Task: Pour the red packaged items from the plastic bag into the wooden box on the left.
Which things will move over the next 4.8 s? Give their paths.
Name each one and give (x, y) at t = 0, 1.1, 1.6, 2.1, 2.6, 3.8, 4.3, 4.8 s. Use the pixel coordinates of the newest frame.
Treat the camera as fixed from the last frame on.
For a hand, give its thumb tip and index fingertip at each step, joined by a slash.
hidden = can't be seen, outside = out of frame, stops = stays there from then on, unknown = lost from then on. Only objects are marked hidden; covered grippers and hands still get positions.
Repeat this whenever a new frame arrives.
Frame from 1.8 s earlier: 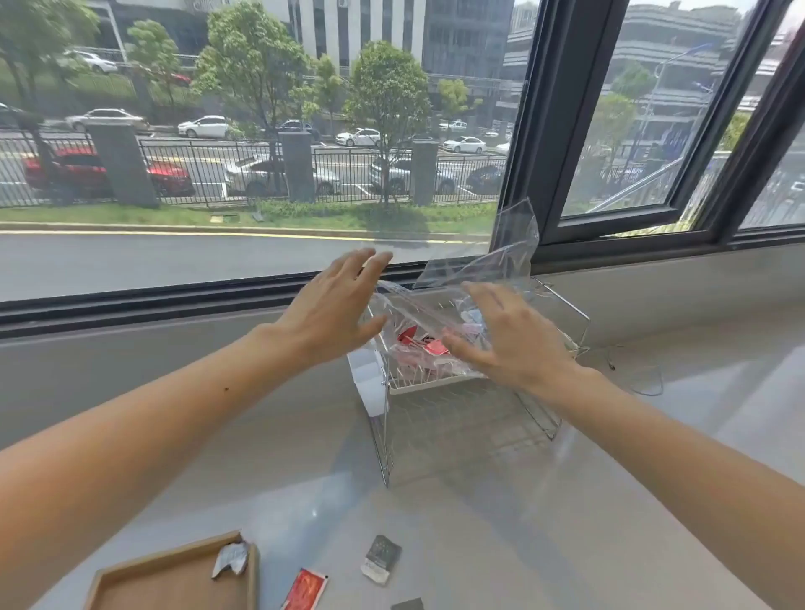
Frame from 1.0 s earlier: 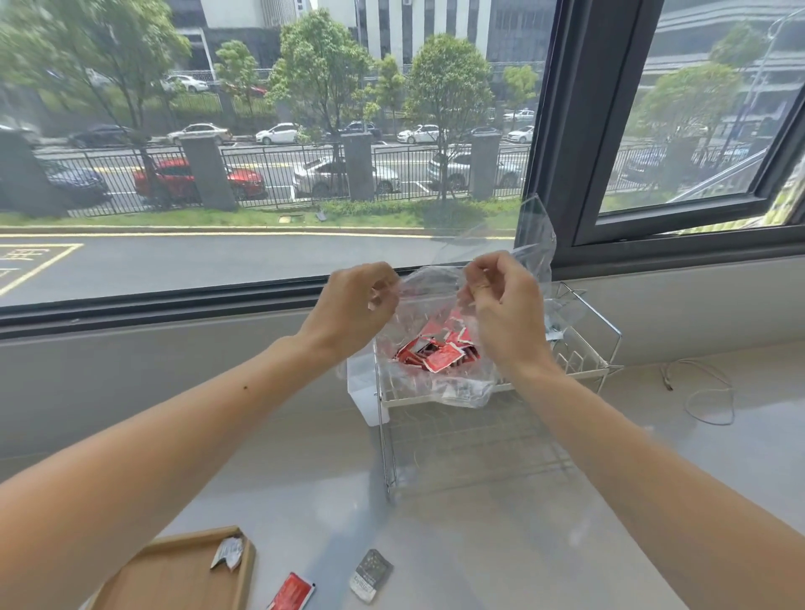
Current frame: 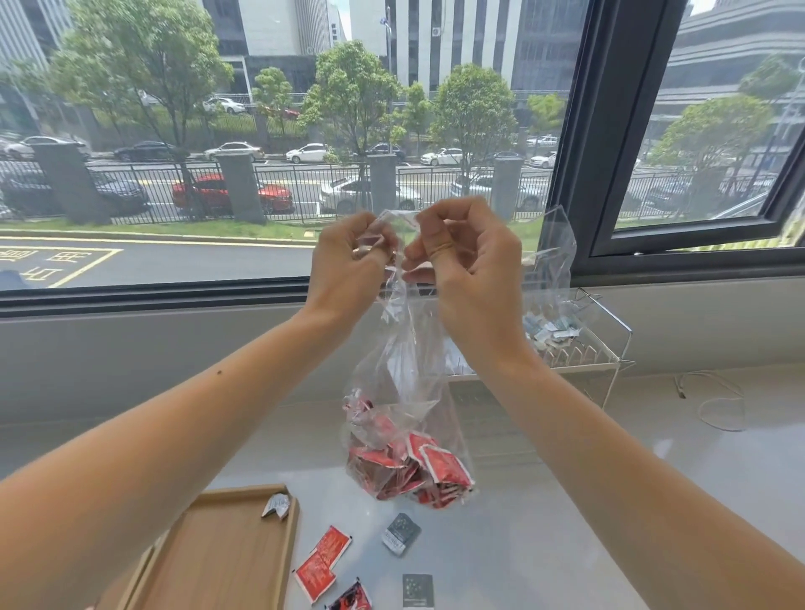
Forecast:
clear plastic bag: (405, 384) outside outside (37, 581) outside (44, 590) (38, 572) (39, 570)
red packets: (406, 463) outside outside (151, 576) outside (107, 590) (97, 581) (71, 596)
left hand: (382, 252)/(395, 250) outside outside outside outside outside outside outside
right hand: (427, 219)/(424, 221) outside outside (208, 538)/(197, 547) (165, 572)/(146, 584) (173, 515)/(169, 530) (151, 501)/(146, 519) (136, 500)/(130, 516)

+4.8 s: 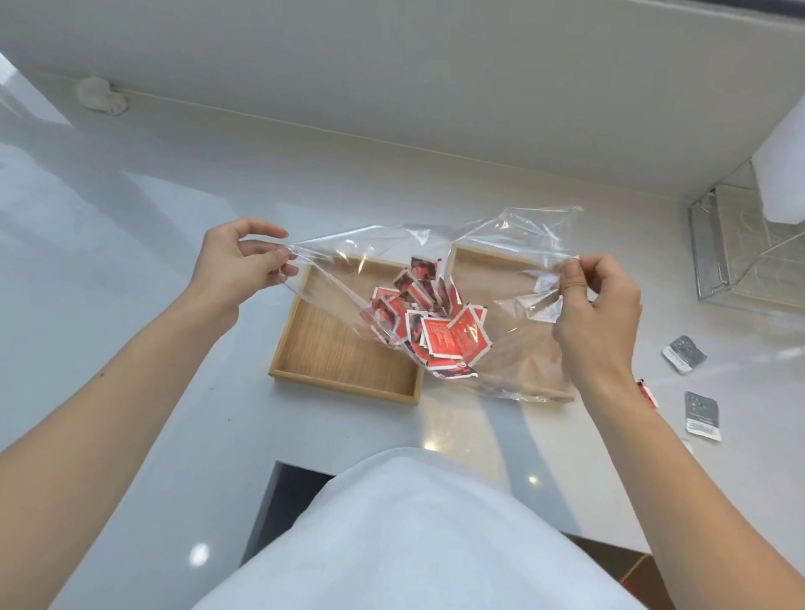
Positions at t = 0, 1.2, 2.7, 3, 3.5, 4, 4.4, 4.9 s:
clear plastic bag: (440, 296) (445, 284) (435, 257) (435, 261) (438, 234) (441, 224) (452, 243) (460, 266)
red packets: (430, 319) (369, 321) (370, 329) stops
left hand: (287, 254)/(285, 240) (282, 272)/(280, 260) (248, 301)/(250, 270) (248, 299)/(241, 258) (391, 221)/(385, 176) (387, 187)/(391, 204) (399, 204)/(407, 217) (381, 213)/(388, 227)
right hand: (574, 260)/(559, 275) (589, 235)/(571, 255) (591, 208)/(574, 222) (592, 220)/(572, 227) (566, 182)/(541, 162) (609, 213)/(556, 227) (529, 267)/(528, 270) (574, 279)/(580, 280)

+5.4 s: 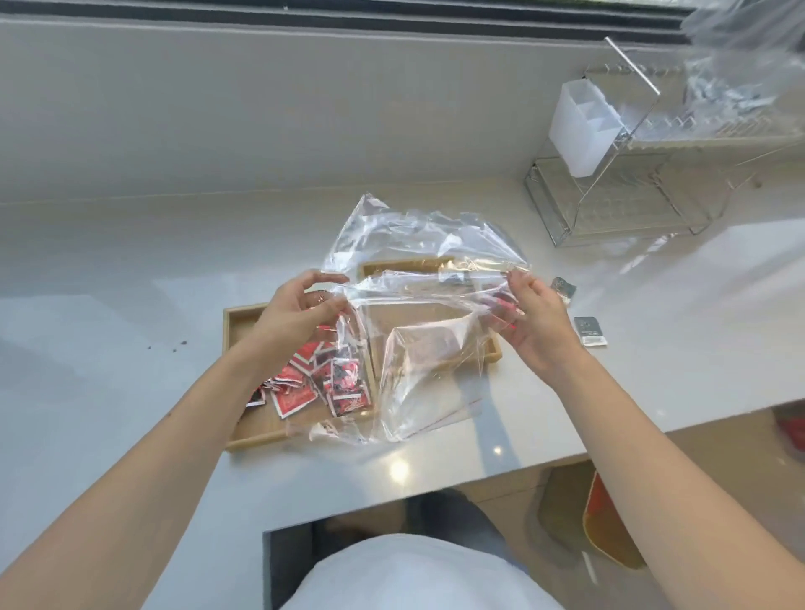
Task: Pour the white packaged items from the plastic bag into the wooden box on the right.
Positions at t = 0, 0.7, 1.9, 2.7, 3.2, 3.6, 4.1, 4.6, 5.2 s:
clear plastic bag: (415, 308) (404, 270) (349, 244) (345, 253) (341, 253) (344, 244) stops
left hand: (347, 300)/(349, 282) (385, 229)/(386, 197) (364, 195)/(339, 169) (370, 234)/(346, 212) (360, 232)/(341, 211) (382, 229)/(366, 213) (511, 241)/(491, 229) (614, 195)/(593, 177) (768, 80)/(752, 53)
right hand: (504, 273)/(506, 281) (514, 267)/(517, 251) (383, 252)/(367, 261) (377, 229)/(374, 204) (389, 231)/(386, 209) (429, 220)/(426, 194) (543, 240)/(541, 211) (637, 207)/(645, 176) (799, 93)/outside

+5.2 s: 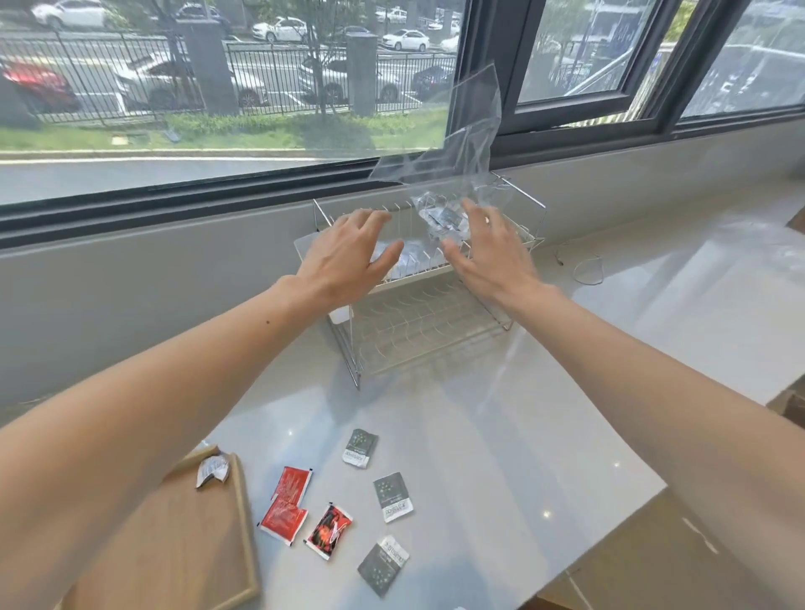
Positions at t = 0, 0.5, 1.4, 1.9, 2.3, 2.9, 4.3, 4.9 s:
clear plastic bag: (450, 163) (450, 163) (450, 153) (437, 164) (318, 312) (80, 535) (54, 537) outside
white and grey packets: (445, 219) (445, 219) (470, 209) (466, 239) (377, 392) (213, 593) (134, 589) outside
left hand: (398, 239)/(388, 212) (455, 175)/(442, 133) (427, 151)/(430, 155) (390, 156)/(388, 152) (235, 323)/(250, 326) outside outside/(53, 431) outside
right hand: (445, 238)/(462, 201) (491, 186)/(510, 161) (503, 146)/(498, 154) (500, 142)/(495, 154) (402, 286)/(399, 297) (206, 505)/(204, 522) outside (162, 552)/(156, 555)

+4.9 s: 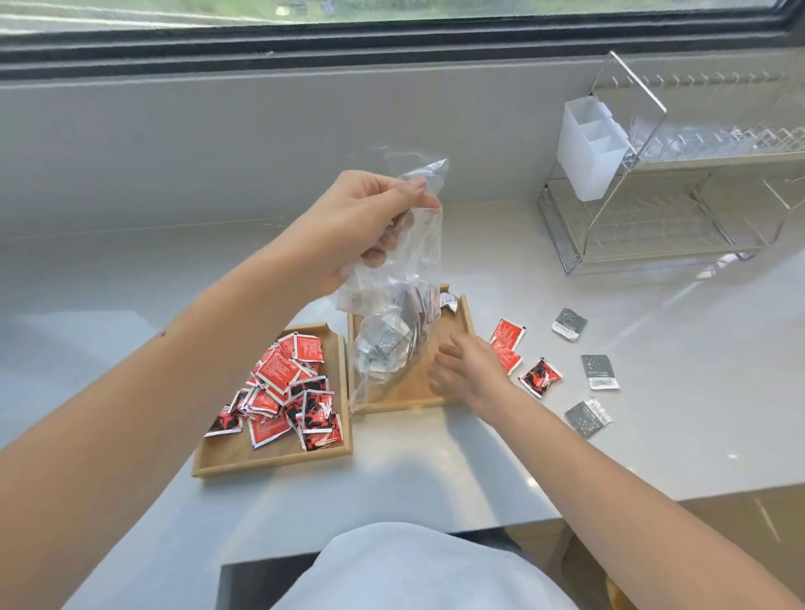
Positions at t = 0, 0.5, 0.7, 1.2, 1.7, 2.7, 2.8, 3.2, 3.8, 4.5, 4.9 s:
clear plastic bag: (392, 283) (418, 306) (420, 310) (439, 334) (462, 322) (473, 293) (475, 294) (478, 292) (478, 281) (488, 274) (491, 275)
white and grey packets: (392, 333) (436, 356) (455, 356) (485, 339) (502, 322) (470, 323) (466, 322) (465, 321) (426, 327) (416, 332) (412, 335)
left hand: (422, 180)/(436, 211) (427, 173)/(450, 207) (400, 196)/(422, 218) (346, 259)/(351, 259) (343, 273)/(351, 279) (348, 276)/(353, 277) (352, 276)/(357, 277) (354, 273)/(359, 274) (345, 271)/(350, 272) (343, 276)/(350, 275) (351, 297)/(358, 294)
right hand: (447, 340)/(441, 341) (455, 344)/(448, 357) (475, 347)/(465, 349) (533, 312)/(533, 321) (580, 282)/(573, 288) (596, 228)/(586, 242) (598, 231)/(586, 244) (609, 227)/(596, 239) (613, 212)/(602, 225) (628, 199)/(617, 217) (636, 185)/(619, 205)

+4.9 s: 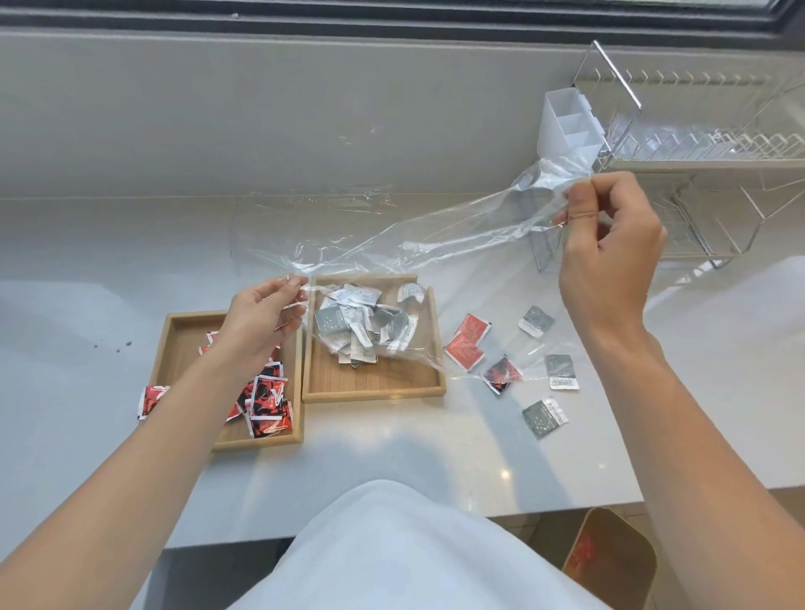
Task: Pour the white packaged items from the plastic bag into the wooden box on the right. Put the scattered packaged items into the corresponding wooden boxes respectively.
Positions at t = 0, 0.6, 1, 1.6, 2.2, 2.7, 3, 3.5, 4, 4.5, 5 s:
clear plastic bag: (440, 267) (431, 260) (408, 282) (404, 280) (413, 267) (400, 239) (398, 236) (379, 258) (378, 246) (361, 261) (360, 256)
left hand: (301, 282)/(310, 279) (283, 286)/(286, 263) (257, 293)/(240, 237) (262, 266)/(244, 237) (389, 228)/(383, 229) (348, 188)/(350, 198) (307, 181)/(310, 191) (289, 216)/(294, 227) (295, 245)/(296, 261) (282, 292)/(289, 281) (274, 280)/(283, 273)
right hand: (585, 180)/(568, 200) (565, 162)/(552, 173) (521, 227)/(515, 199) (503, 231)/(502, 187) (463, 205)/(453, 168) (456, 244)/(459, 237) (469, 256)/(466, 247) (443, 270)/(442, 266) (453, 260)/(447, 254) (434, 285)/(426, 267) (435, 276)/(427, 263)

